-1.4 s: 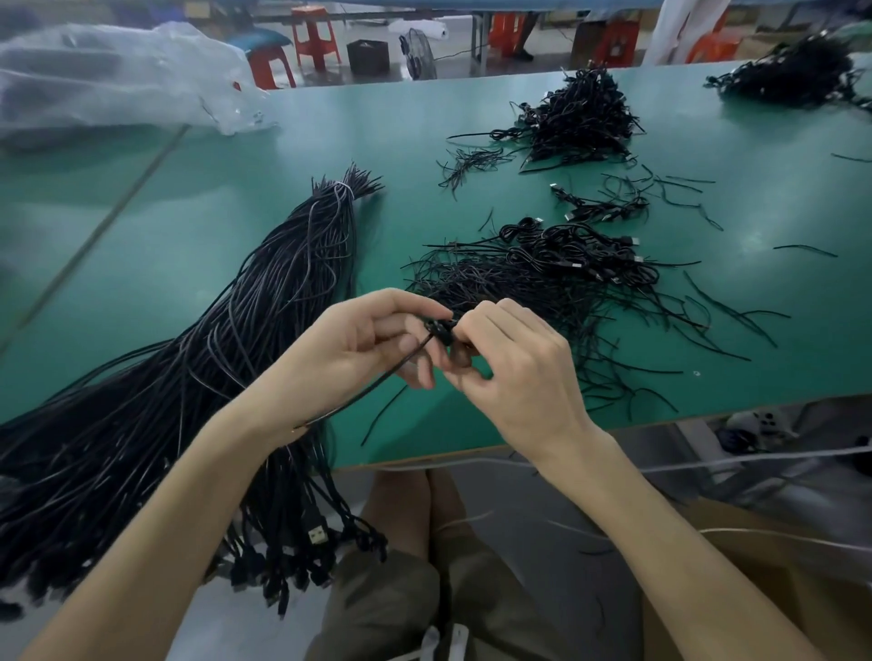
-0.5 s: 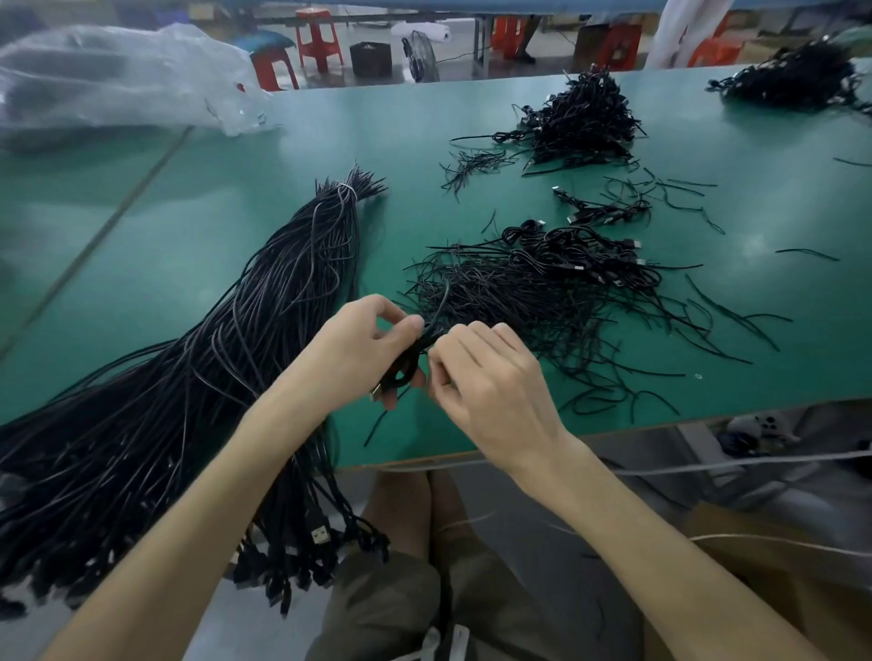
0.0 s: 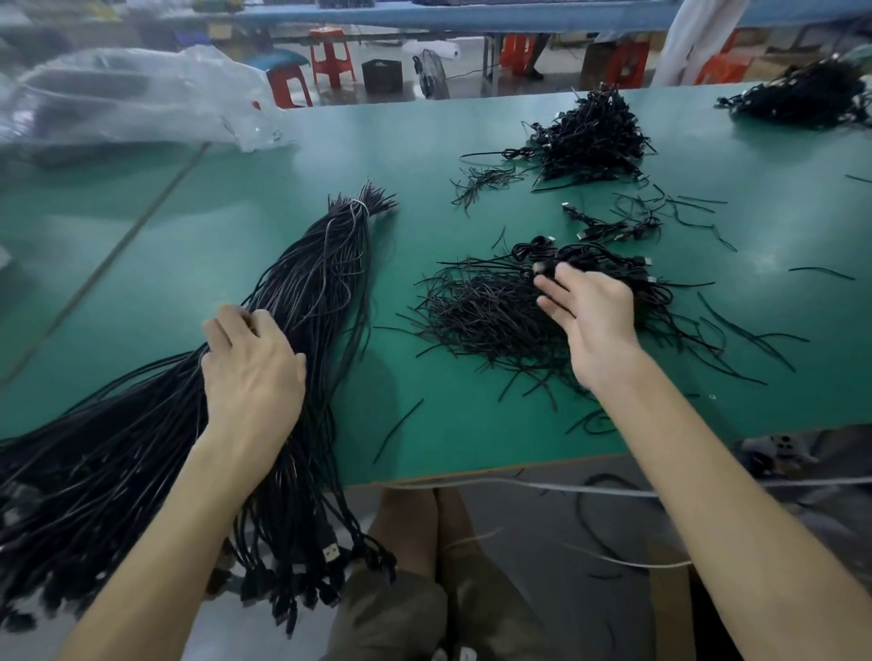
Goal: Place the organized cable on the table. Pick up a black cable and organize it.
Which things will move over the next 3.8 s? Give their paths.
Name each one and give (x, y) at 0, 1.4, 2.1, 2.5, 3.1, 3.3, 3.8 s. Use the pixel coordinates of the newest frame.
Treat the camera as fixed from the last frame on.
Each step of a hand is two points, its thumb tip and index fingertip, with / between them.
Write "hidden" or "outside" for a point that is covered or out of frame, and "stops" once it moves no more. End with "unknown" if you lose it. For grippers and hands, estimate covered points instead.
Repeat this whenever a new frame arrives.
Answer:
black USB cable: hidden (404, 413) (413, 343) (419, 379) (426, 341) (403, 352) (406, 372)
left hand: (297, 358)/(256, 342) (448, 376)/(445, 419) (332, 285)/(370, 269) (310, 261)/(331, 294) (432, 338)/(466, 317) (402, 299)/(477, 311) (439, 392)/(441, 405)
right hand: (559, 273)/(567, 274) (474, 399)/(448, 378) (496, 422)/(496, 427) (515, 426)/(511, 443) (464, 350)/(460, 389) (432, 396)/(431, 435) (443, 368)/(442, 400)

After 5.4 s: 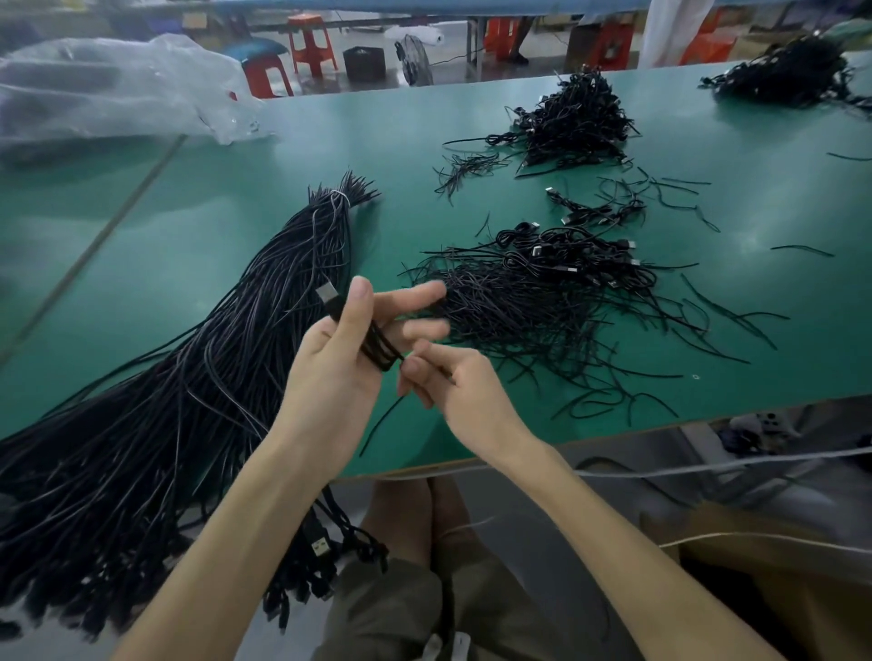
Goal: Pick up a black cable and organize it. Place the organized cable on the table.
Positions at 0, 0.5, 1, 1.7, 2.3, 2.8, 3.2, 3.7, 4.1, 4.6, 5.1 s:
black USB cable: (373, 343) (397, 360) (397, 365) (413, 351) (409, 388) (427, 361) (381, 342) (402, 346) (417, 347) (425, 349) (417, 349)
left hand: (367, 286)/(435, 305) (401, 295)/(418, 360) (410, 366)/(442, 369) (433, 361)/(447, 364) (435, 394)/(428, 384) (419, 359)/(398, 396) (372, 337)/(373, 375) (392, 334)/(398, 378) (409, 332)/(417, 377) (414, 324)/(430, 378) (399, 320)/(425, 377)
right hand: (403, 355)/(403, 392) (400, 403)/(397, 347) (423, 404)/(398, 355) (446, 386)/(427, 340) (435, 389)/(428, 386) (438, 365)/(432, 339) (492, 306)/(509, 298) (495, 303)/(500, 308) (488, 309)/(495, 312) (489, 309)/(496, 316) (472, 311)/(482, 313)

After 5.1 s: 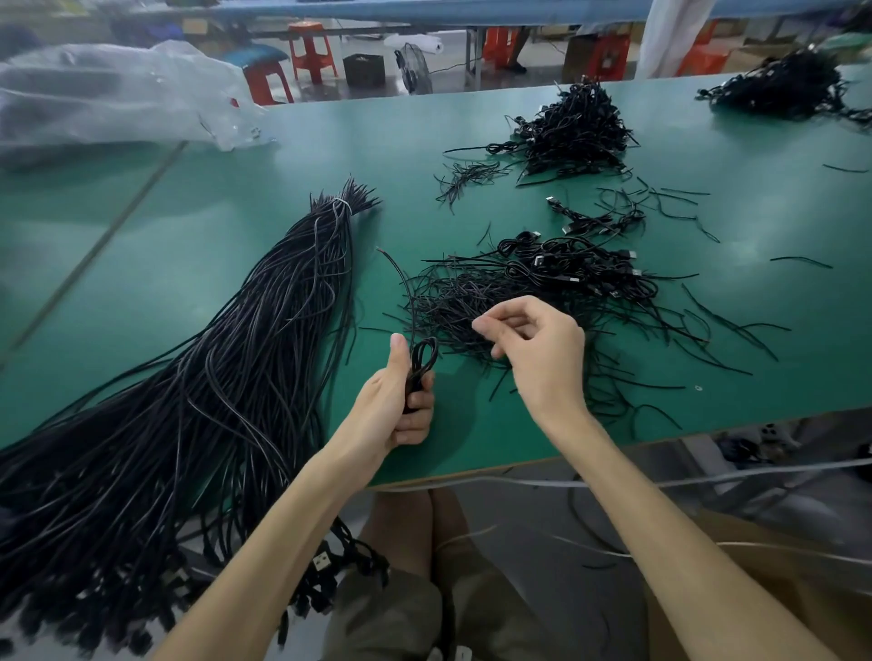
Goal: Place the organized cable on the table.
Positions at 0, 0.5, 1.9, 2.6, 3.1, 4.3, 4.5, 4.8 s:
black USB cable: (421, 360) (424, 360) (416, 377) (411, 382) (407, 385) (418, 383) stops
left hand: (403, 331)/(429, 388) (418, 343)/(429, 399) (408, 357)/(425, 401) (404, 377)/(395, 408) (406, 374)/(412, 419) (411, 358)/(408, 397) stops
right hand: (476, 322)/(485, 324) (423, 368)/(443, 367) (411, 391)/(417, 372) (405, 406)/(434, 390) (417, 401)/(427, 415) (416, 402)/(424, 404) (416, 401)/(418, 406) (425, 394)/(427, 416)

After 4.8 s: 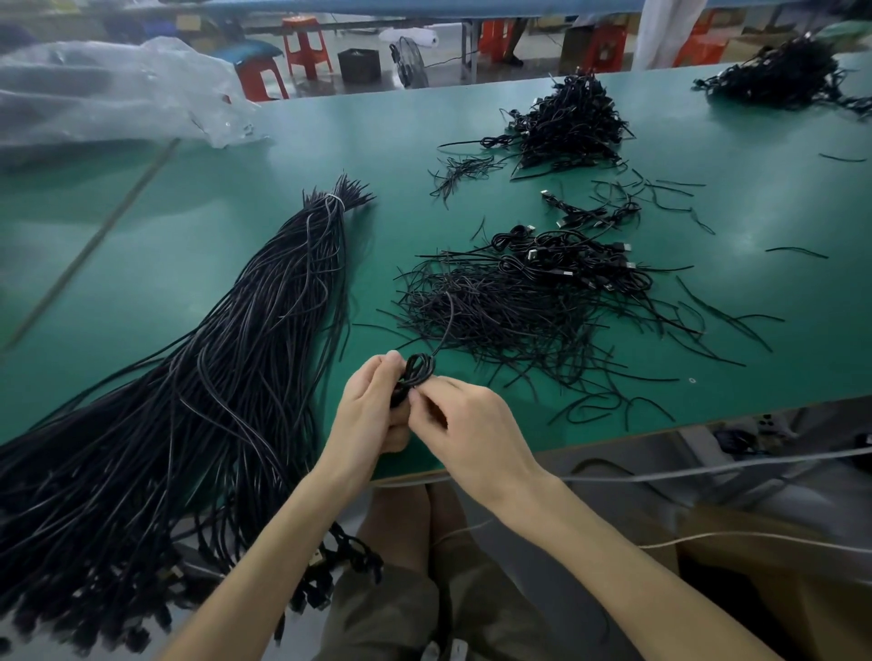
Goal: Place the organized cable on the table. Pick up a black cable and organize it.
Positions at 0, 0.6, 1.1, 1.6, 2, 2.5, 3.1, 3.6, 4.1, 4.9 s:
black USB cable: (414, 373) (414, 354) (432, 332) (428, 358) (412, 381) (394, 394) (573, 219) hidden hidden hidden
black USB cable: hidden hidden hidden hidden hidden hidden hidden hidden (393, 331) (412, 287)
left hand: (401, 354)/(398, 389) (405, 365)/(395, 348) (418, 333)/(425, 355) (402, 350)/(428, 346) (425, 345)/(416, 388) (420, 357)/(405, 375) (258, 358)/(224, 349) (258, 333)/(248, 357) (428, 379)/(425, 400) (276, 284)/(316, 260)
right hand: (416, 389)/(419, 410) (432, 350)/(443, 374) (432, 349)/(433, 364) (443, 370)/(448, 386) (432, 374)/(435, 389) (427, 382)/(437, 405) (506, 292)/(523, 263) (480, 357)/(470, 343) (446, 409)/(400, 330) (526, 340)/(503, 344)

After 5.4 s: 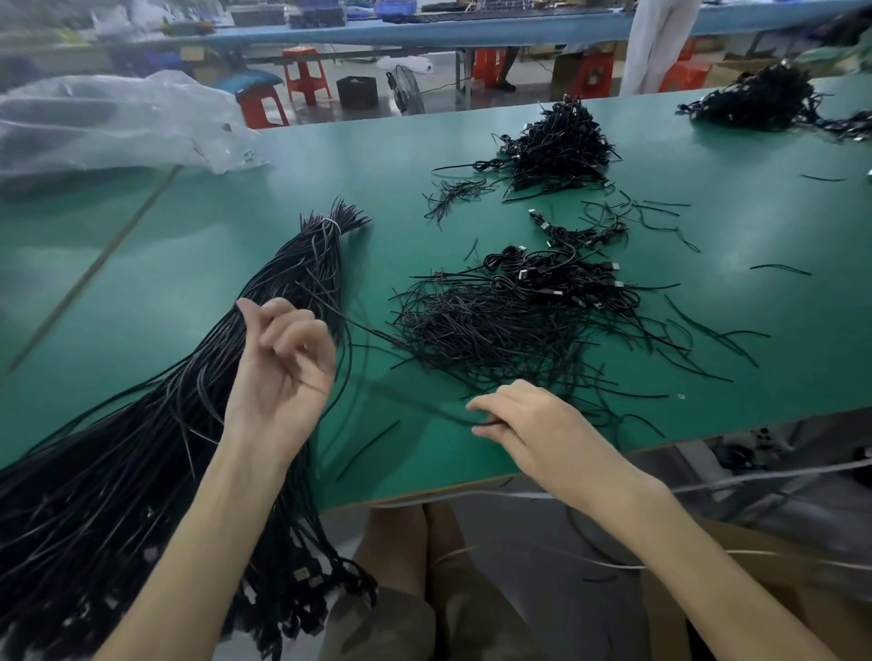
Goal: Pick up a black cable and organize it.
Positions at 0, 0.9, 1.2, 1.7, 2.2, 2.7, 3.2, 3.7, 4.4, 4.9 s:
black USB cable: (402, 401) (349, 388) (398, 450) (381, 409) (308, 408) (356, 405) (335, 376) (378, 408) (356, 381) (338, 383)
left hand: (266, 293)/(284, 314) (345, 311)/(355, 392) (441, 464)/(404, 513) (424, 400)/(464, 392) (367, 349)/(375, 455) (395, 396)/(426, 418) (345, 318)/(401, 330) (420, 410)/(413, 410) (361, 337)/(402, 334) (352, 334)/(360, 378)
right hand: (476, 426)/(464, 398) (413, 428)/(417, 470) (406, 409)/(450, 461) (413, 381)/(416, 419) (423, 436)/(420, 460) (405, 384)/(396, 398) (391, 417)/(388, 445) (407, 371)/(403, 388) (397, 403)/(427, 326) (377, 427)/(367, 385)

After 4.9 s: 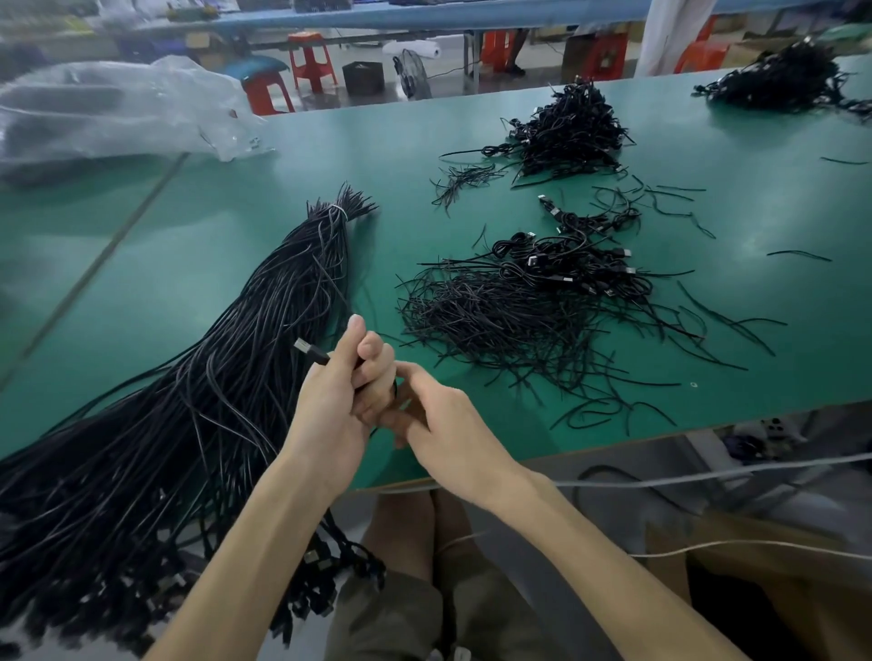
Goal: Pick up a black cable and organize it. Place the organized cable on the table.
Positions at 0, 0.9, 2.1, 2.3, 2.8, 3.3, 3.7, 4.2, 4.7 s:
black USB cable: (347, 368) (396, 358) (414, 350) (384, 307) (391, 314) (394, 317) (415, 315) (434, 326) (440, 330)
left hand: (361, 319)/(369, 363) (416, 369)/(439, 381) (396, 343)/(381, 384) (368, 305)/(380, 347) (375, 311)/(387, 352) (378, 313)/(388, 356) (400, 303)/(405, 349) (419, 307)/(431, 346) (421, 313)/(420, 352)
right hand: (386, 412)/(377, 370) (396, 388)/(404, 346) (438, 363)/(444, 305) (472, 322)/(490, 296) (492, 309)/(489, 309) (488, 315)/(485, 306) (478, 313)/(480, 311) (448, 337)/(457, 335) (442, 345)/(462, 337)

